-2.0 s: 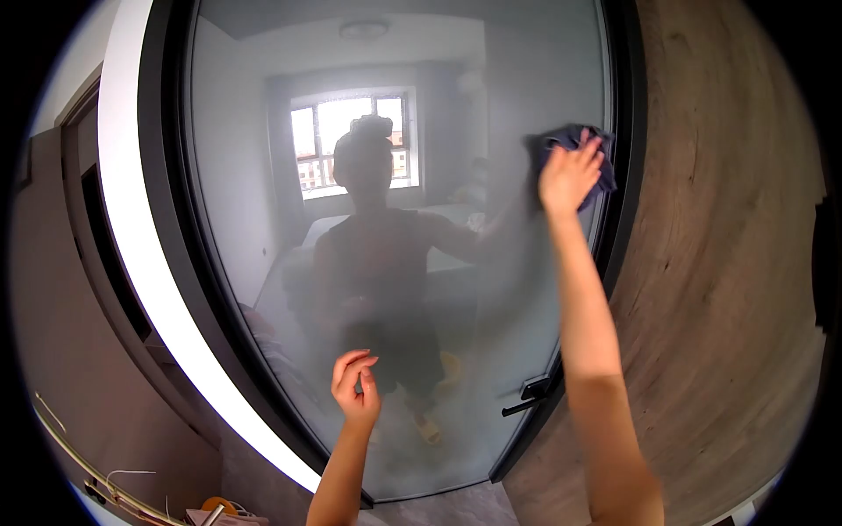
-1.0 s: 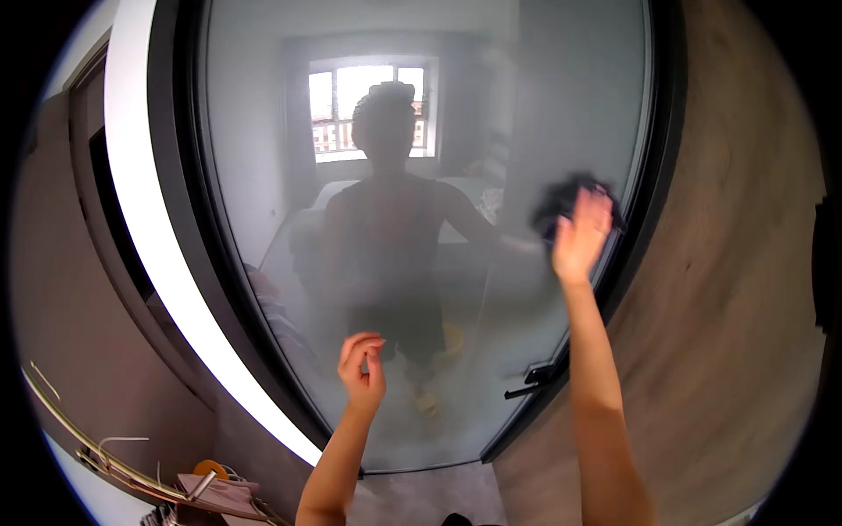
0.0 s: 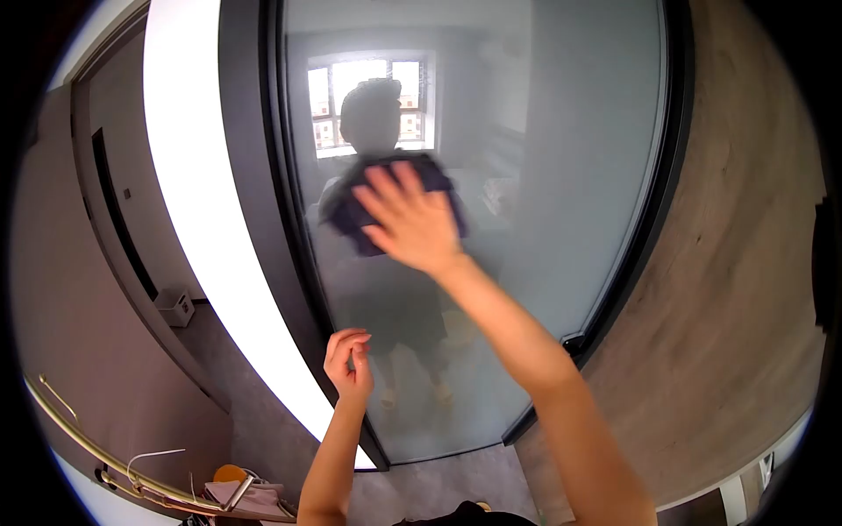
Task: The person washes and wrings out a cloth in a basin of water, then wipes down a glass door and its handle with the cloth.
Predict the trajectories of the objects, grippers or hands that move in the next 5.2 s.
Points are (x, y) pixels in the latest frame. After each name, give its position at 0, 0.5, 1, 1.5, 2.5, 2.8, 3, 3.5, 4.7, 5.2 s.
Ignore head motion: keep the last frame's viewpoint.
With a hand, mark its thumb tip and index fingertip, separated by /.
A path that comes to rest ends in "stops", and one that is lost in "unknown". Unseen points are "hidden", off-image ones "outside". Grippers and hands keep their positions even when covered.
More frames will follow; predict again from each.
dark blue-purple cloth: (392, 203) (590, 264) (411, 118) (576, 254) (667, 182) (680, 116) (661, 199) (640, 231) (618, 259) (401, 318)
left hand: (358, 340)/(366, 338) (382, 344)/(387, 343) (359, 333)/(367, 329) (381, 335)/(389, 333) (563, 300)/(567, 300) (562, 294)/(565, 293) (566, 299)/(566, 300) (526, 321)/(529, 320) (410, 354)/(414, 353) (380, 358)/(386, 358)
right hand: (372, 229)/(367, 187) (577, 254)/(596, 253) (382, 141)/(379, 98) (571, 257)/(586, 245) (662, 182)/(668, 164) (671, 115)/(678, 101) (651, 202)/(661, 184) (634, 231)/(639, 215) (605, 261)/(621, 248) (384, 336)/(376, 316)

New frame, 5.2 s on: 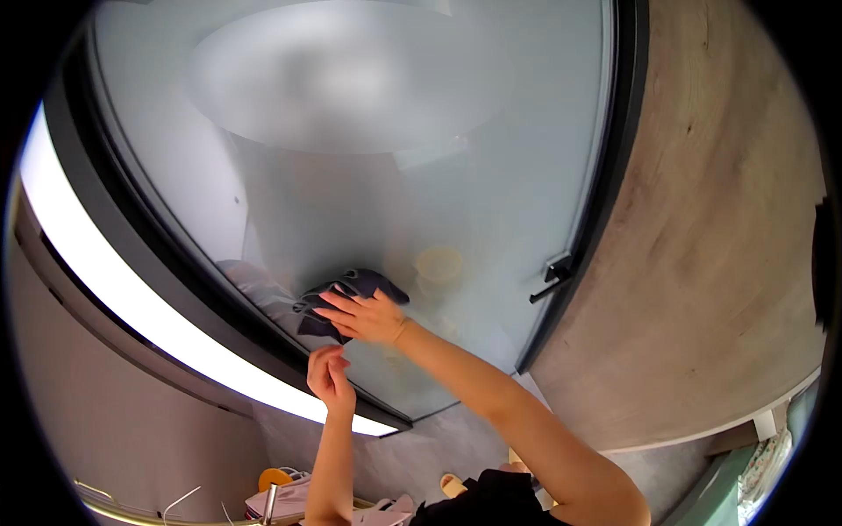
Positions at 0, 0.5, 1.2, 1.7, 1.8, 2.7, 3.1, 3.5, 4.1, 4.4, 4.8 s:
dark blue-purple cloth: (350, 300) (575, 228) (472, 352) (572, 267) (563, 268) (556, 280) (536, 306) (544, 361) (603, 223) (583, 263) (555, 319)
left hand: (332, 356)/(342, 352) (406, 329)/(413, 326) (453, 352)/(462, 350) (576, 270)/(577, 253) (570, 284)/(577, 266) (571, 285)/(554, 278) (553, 292)/(541, 293) (544, 364)/(549, 361) (517, 348)/(520, 344) (512, 349)/(516, 346) (491, 370)/(494, 370)
right hand: (338, 323)/(320, 307) (561, 227)/(577, 217) (477, 355)/(474, 341) (601, 355)/(600, 344) (603, 357)/(602, 348) (593, 357)/(586, 353) (586, 360)/(579, 357) (553, 356)/(537, 362) (597, 247)/(593, 223) (573, 284)/(573, 267) (538, 330)/(547, 316)

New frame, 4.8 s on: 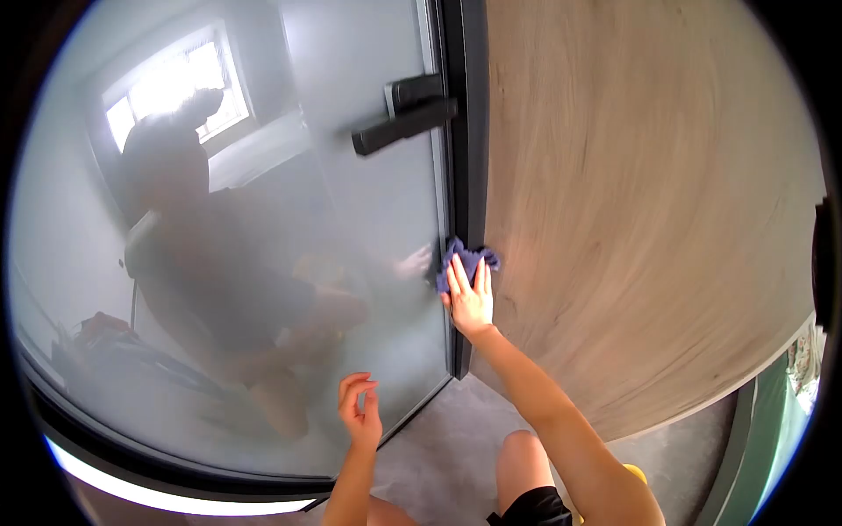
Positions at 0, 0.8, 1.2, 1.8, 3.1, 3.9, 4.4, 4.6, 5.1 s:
dark blue-purple cloth: (466, 266) (467, 247) (432, 188) (336, 187) hidden (125, 429) (123, 298) (108, 261) (227, 354)
left hand: (370, 387)/(374, 384) (377, 403)/(381, 400) (345, 432)/(350, 428) (332, 440)/(335, 436) (226, 507)/(225, 505) (229, 516)/(231, 514) (253, 496)/(252, 494) (258, 492)/(258, 488) (275, 475)/(277, 472)
right hand: (443, 293)/(450, 265) (457, 274)/(448, 246) (399, 201)/(429, 161) (276, 198)/(348, 146) unknown

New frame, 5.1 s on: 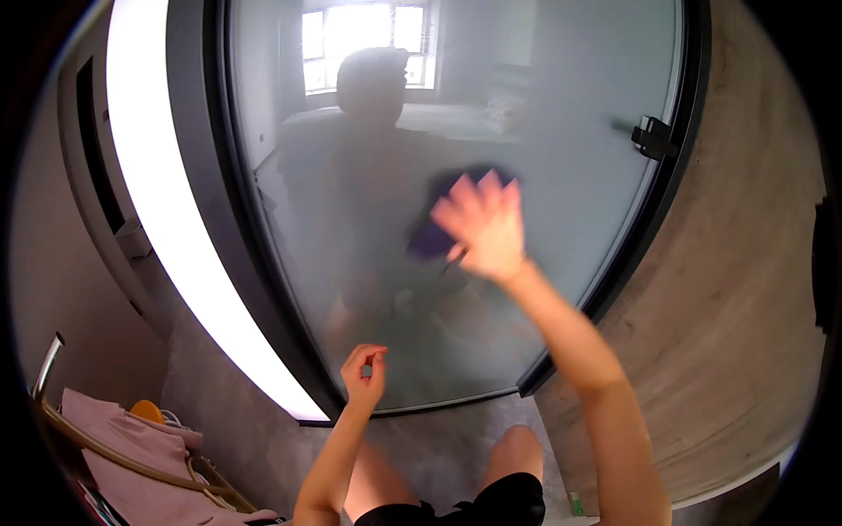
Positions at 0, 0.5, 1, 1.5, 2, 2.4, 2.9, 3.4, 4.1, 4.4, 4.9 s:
dark blue-purple cloth: (463, 213) (462, 290) (485, 344) (612, 187) (529, 342) (580, 148) (505, 346) (478, 132) (605, 222) (643, 223) (556, 356)
left hand: (378, 353)/(383, 351) (397, 358)/(401, 356) (456, 325)/(481, 312) (624, 212)/(637, 183) (527, 354)/(547, 348) (589, 168)/(610, 141) (494, 365)/(515, 359) (497, 161)/(505, 112) (607, 241)/(627, 217) (647, 246)/(657, 223) (554, 365)/(565, 356)
right hand: (455, 241)/(438, 207) (455, 311)/(437, 293) (507, 382)/(526, 335) (562, 363)/(570, 344) (553, 387)/(559, 377) (555, 374)/(558, 366) (535, 385)/(538, 376) (537, 376)/(539, 368) (554, 381)/(556, 374) (569, 382)/(570, 375) (585, 392)/(579, 388)

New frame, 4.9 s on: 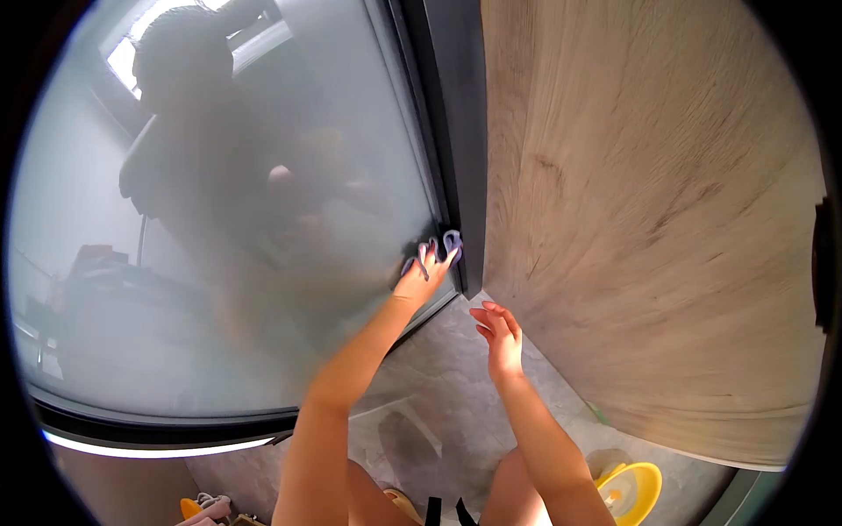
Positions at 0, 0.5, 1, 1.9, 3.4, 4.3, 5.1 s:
dark blue-purple cloth: (434, 255) (410, 312) (63, 290) (240, 352) (215, 408) (126, 455) (275, 432)
left hand: (438, 270)/(449, 249) (401, 330)/(415, 316) (97, 279)/(56, 256) (242, 371)/(251, 359) (240, 403)/(214, 397) (137, 447)/(113, 441) (290, 430)/(279, 422)
right hand: (492, 311)/(483, 304) (466, 332)/(458, 326) (392, 337)/(388, 333) (335, 409)/(332, 406) (329, 417)/(327, 415) (315, 418)/(315, 416) (360, 423)/(357, 420)

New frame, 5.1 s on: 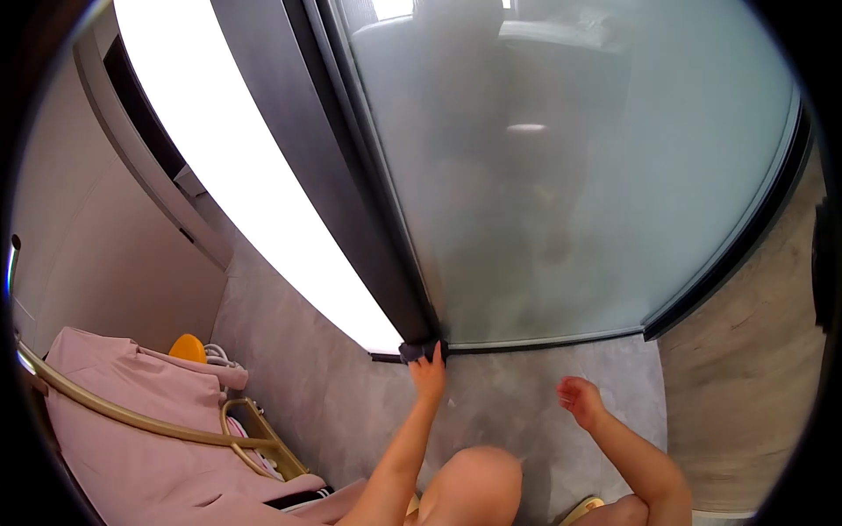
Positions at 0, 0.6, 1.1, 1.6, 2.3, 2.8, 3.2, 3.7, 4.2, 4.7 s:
dark blue-purple cloth: (422, 351) (294, 117) hidden hidden hidden hidden hidden hidden hidden hidden
left hand: (442, 360)/(440, 344) (330, 132)/(315, 71) unknown
right hand: (570, 383)/(564, 381) (517, 262)/(506, 260) unknown

